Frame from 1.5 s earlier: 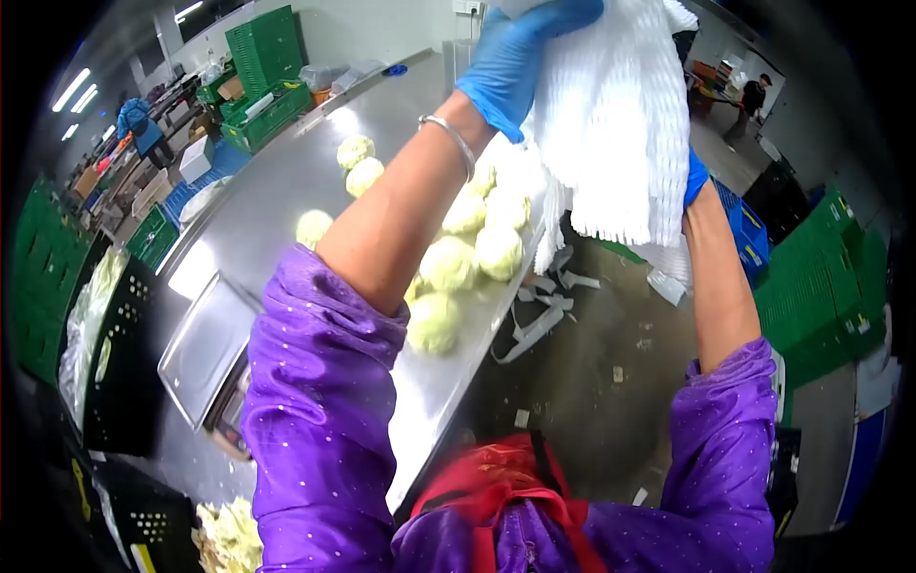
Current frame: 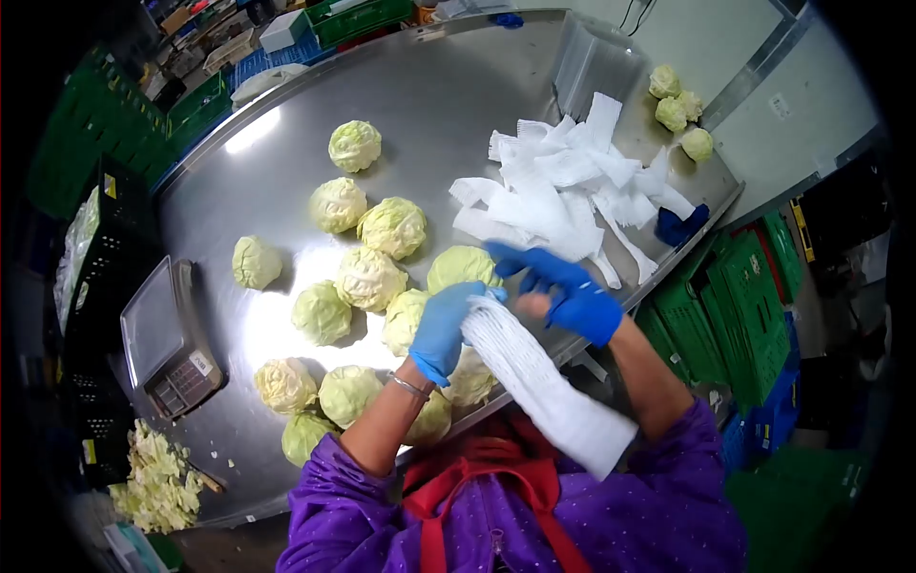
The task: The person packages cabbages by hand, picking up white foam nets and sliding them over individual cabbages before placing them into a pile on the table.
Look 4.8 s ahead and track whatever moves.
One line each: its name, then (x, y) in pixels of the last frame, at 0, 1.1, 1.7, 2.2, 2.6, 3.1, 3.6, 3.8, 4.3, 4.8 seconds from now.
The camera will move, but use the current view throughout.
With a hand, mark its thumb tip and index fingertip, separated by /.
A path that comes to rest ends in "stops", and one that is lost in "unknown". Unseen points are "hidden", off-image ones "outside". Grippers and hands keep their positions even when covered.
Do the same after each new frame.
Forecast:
pale green cabbage: (462, 269) (462, 269) (475, 282) (476, 285) (463, 393) (463, 408) (467, 389) (480, 379) (487, 282) (510, 292)
white foam net sleeve: (544, 387) (471, 341) (479, 263) (483, 308) (474, 401) (488, 387) (468, 383) (482, 372) (490, 284) (513, 288)
left hand: (472, 298)/(483, 288) (421, 337)/(416, 329) (454, 245)/(437, 248) (450, 259)/(462, 245) (435, 356)/(452, 344) (456, 352)/(476, 348) (407, 341)/(438, 336) (414, 333)/(442, 319) (436, 264)/(442, 258) (490, 280)/(483, 276)
right hand: (517, 303)/(501, 258) (462, 350)/(449, 335) (507, 259)/(509, 264) (516, 279)/(513, 270) (512, 332)/(509, 353) (533, 327)/(507, 338) (512, 357)/(484, 365) (537, 357)/(503, 354) (513, 320)/(506, 320) (538, 296)/(539, 281)

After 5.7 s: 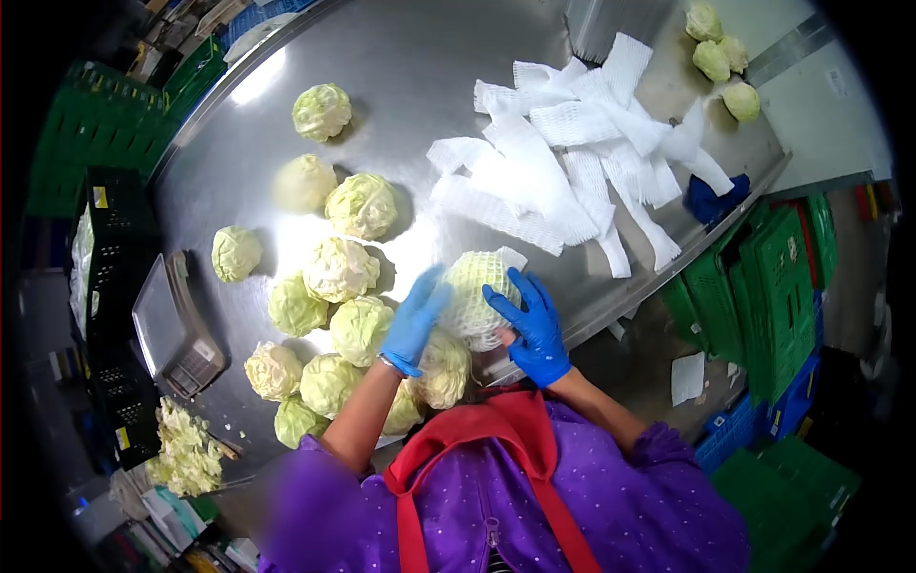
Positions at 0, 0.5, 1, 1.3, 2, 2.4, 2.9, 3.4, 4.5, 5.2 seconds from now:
pale green cabbage: (477, 298) (467, 262) (412, 74) (423, 64) (397, 102) stops
pale green cabbage: (322, 112) (322, 112) (322, 112) (322, 112) (322, 112) (322, 112) (322, 112) (318, 117) (423, 380) (426, 405)
white foam net sleeve: (479, 298) (470, 261) (414, 71) (423, 64) (397, 102) stops
white foam net sleeve: hidden hidden hidden (486, 94) (448, 292) (443, 236) (324, 194) (315, 107) (423, 384) (439, 418)
left hand: (449, 295)/(438, 269) (474, 284)/(439, 223) (385, 74)/(408, 72) (399, 75)/(396, 77) (390, 194)/(392, 189) (338, 227)/(328, 220) (261, 167)/(264, 164) (270, 109)/(268, 114) (367, 348)/(389, 328) (374, 388)/(393, 366)
right hand: (497, 331)/(505, 287) (479, 303)/(506, 237) (447, 60)/(439, 45) (497, 117)/(501, 91) (414, 196)/(399, 161) (330, 227)/(312, 213) (309, 133)/(297, 157) (328, 86)/(335, 86) (461, 313)/(442, 298) (495, 413)/(468, 394)

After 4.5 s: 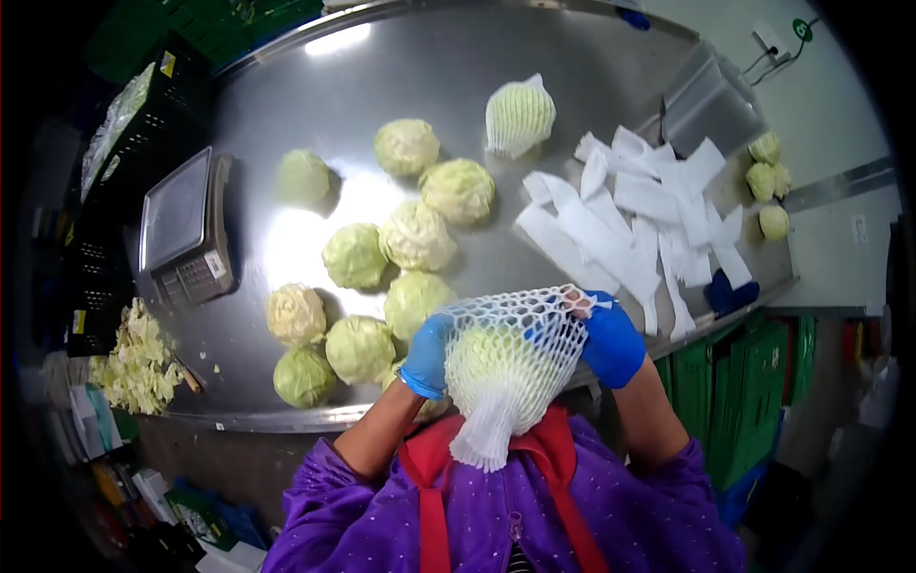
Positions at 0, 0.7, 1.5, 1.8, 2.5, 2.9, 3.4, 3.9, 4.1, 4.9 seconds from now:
pale green cabbage: (494, 365) (477, 386) (528, 397) (525, 383) (457, 86) (456, 80) (442, 88) stops
white foam net sleeve: (508, 365) (492, 394) (529, 398) (526, 382) (457, 84) (456, 79) (442, 88) stops
white foam net sleeve: hidden hidden hidden hidden (545, 179) (598, 147) (604, 268) (495, 208) (495, 227) (467, 172)
left hand: (455, 317)/(481, 306) (433, 361)/(460, 346) (462, 330)/(466, 298) (504, 324)/(532, 332) (441, 47)/(464, 56) (477, 66)/(463, 54) (538, 225)/(547, 180) (450, 227)/(453, 223) (424, 170)/(434, 169) (445, 161)/(428, 181)
right hand: (568, 310)/(550, 294) (555, 409)/(528, 389) (549, 367)/(527, 353) (689, 318)/(646, 267) (538, 186)/(547, 159) (602, 143)/(602, 137) (544, 187)/(538, 199) (509, 210)/(505, 213) (500, 237)/(486, 227) (490, 172)/(487, 174)

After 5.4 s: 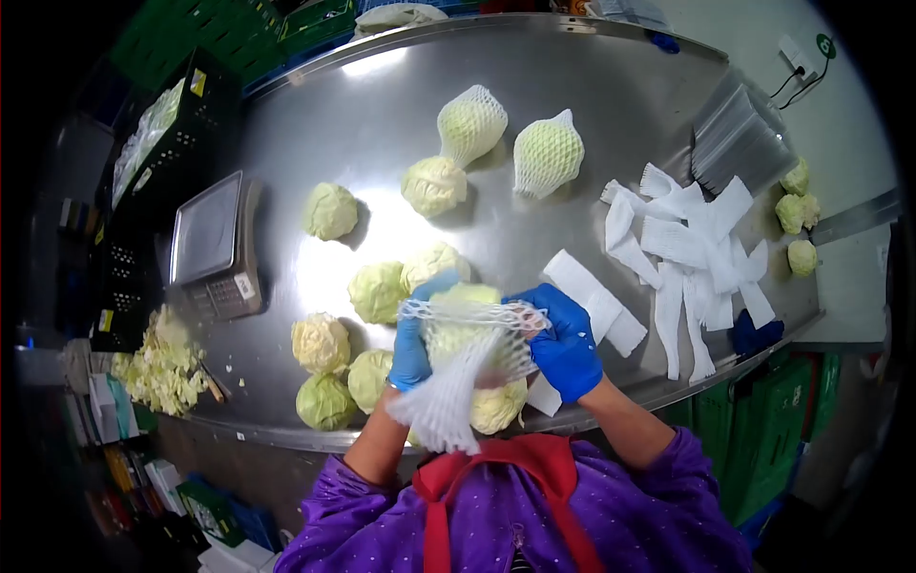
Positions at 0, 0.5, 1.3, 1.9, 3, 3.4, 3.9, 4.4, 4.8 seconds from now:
pale green cabbage: (465, 327) (442, 440) (456, 408) (506, 449) (508, 415) (553, 135) (532, 104) stops
white foam net sleeve: (461, 361) (444, 433) (468, 403) (505, 442) (508, 414) (553, 130) (535, 101) stops
white foam net sleeve: (591, 299) (591, 299) (591, 299) (591, 299) (591, 299) (591, 299) (591, 299) (573, 286) (559, 298)
left hand: (420, 300)/(448, 277) (401, 397)/(438, 389) (425, 381)/(446, 366) (431, 405)/(432, 369) (484, 410)/(491, 372) (562, 138)/(544, 101) (548, 97)/(546, 76) (545, 249)/(543, 206) (522, 227)/(526, 221)
right hand: (519, 322)/(514, 309) (472, 386)/(448, 382) (502, 366)/(484, 367) (529, 393)/(497, 382) (522, 409)/(509, 364) (590, 104)/(569, 104) (553, 85)/(555, 92) (560, 247)/(557, 234) (527, 195)/(526, 186)

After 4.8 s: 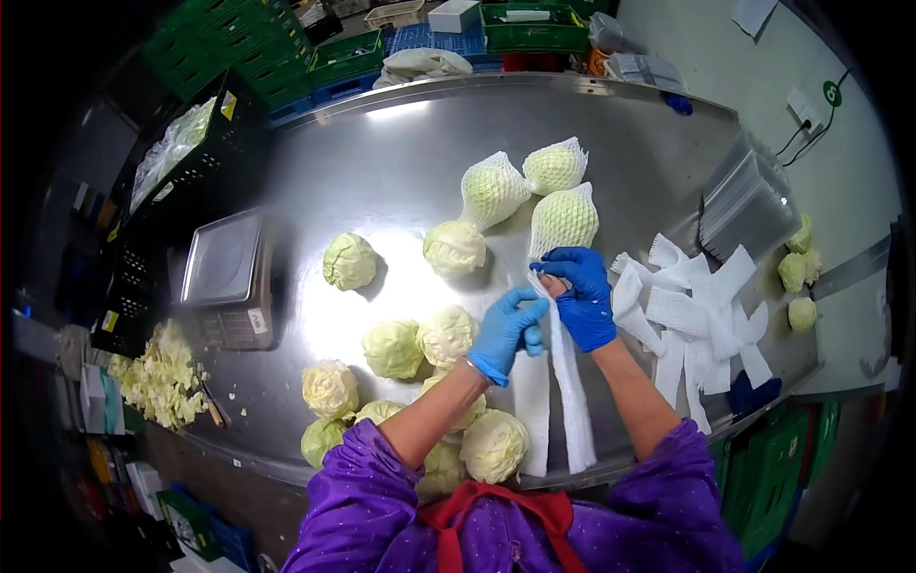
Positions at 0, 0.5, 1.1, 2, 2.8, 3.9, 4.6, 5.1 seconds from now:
pale green cabbage: (454, 248) (454, 248) (454, 248) (405, 275) (409, 502) (356, 486) (303, 461) (336, 438)
white foam net sleeve: (568, 372) (460, 353) (475, 253) (428, 282) (423, 483) (363, 475) (317, 456) (344, 434)
left hand: (539, 304)/(542, 297) (453, 291)/(451, 290) (442, 235)/(437, 244) (369, 252)/(389, 234) (351, 488)/(365, 465) (322, 471)/(341, 454) (273, 460)/(288, 428) (288, 426)/(302, 405)
right hand: (547, 276)/(547, 267) (489, 303)/(485, 300) (507, 220)/(495, 218) (439, 236)/(443, 230) (377, 458)/(389, 466) (349, 445)/(359, 457) (348, 437)/(344, 436) (387, 414)/(365, 403)

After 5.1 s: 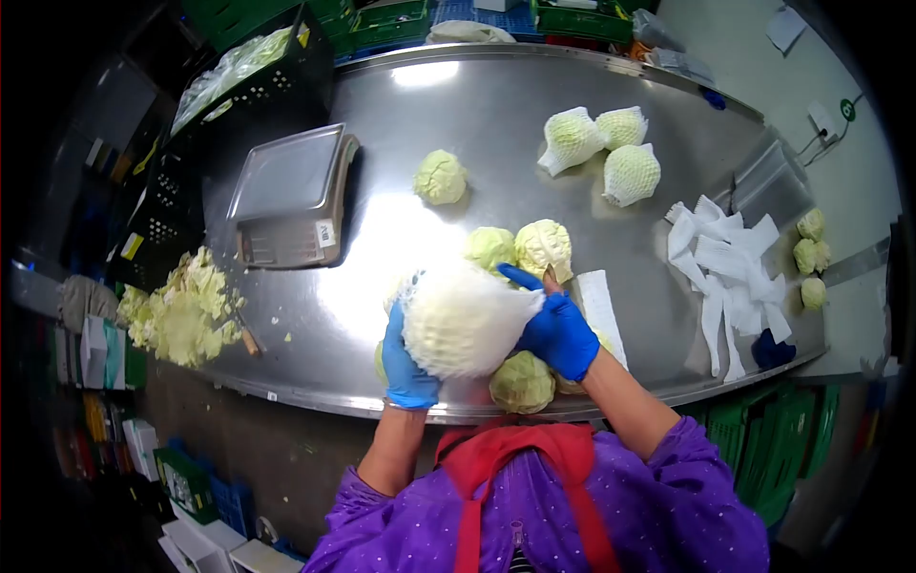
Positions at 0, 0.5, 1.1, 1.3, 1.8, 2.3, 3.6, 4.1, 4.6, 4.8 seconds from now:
pale green cabbage: (458, 321) (586, 196) (584, 125) stops
pale green cabbage: (441, 178) (441, 178) (441, 178) (441, 178) (441, 178) (441, 178) (441, 178) (440, 187) (394, 192) (371, 247)
white foam net sleeve: (465, 318) (584, 195) (584, 124) stops
white foam net sleeve: hidden hidden hidden hidden (644, 232) (572, 206) (419, 189) (439, 172) (389, 203) (375, 242)
left hand: (403, 306)/(422, 284) (525, 174)/(513, 155) (582, 97)/(563, 89) (573, 113)/(560, 104) (645, 237)/(646, 220) (514, 235)/(517, 245) (399, 183)/(400, 179) (405, 166)/(404, 175) (367, 167)/(399, 165) (350, 209)/(386, 202)
right hand: (538, 277)/(500, 278) (631, 199)/(599, 183) (599, 142)/(582, 135) (633, 183)/(635, 178) (641, 252)/(638, 246) (562, 212)/(554, 201) (438, 177)/(444, 179) (459, 154)/(468, 167) (420, 169)/(433, 164) (433, 173)/(422, 192)

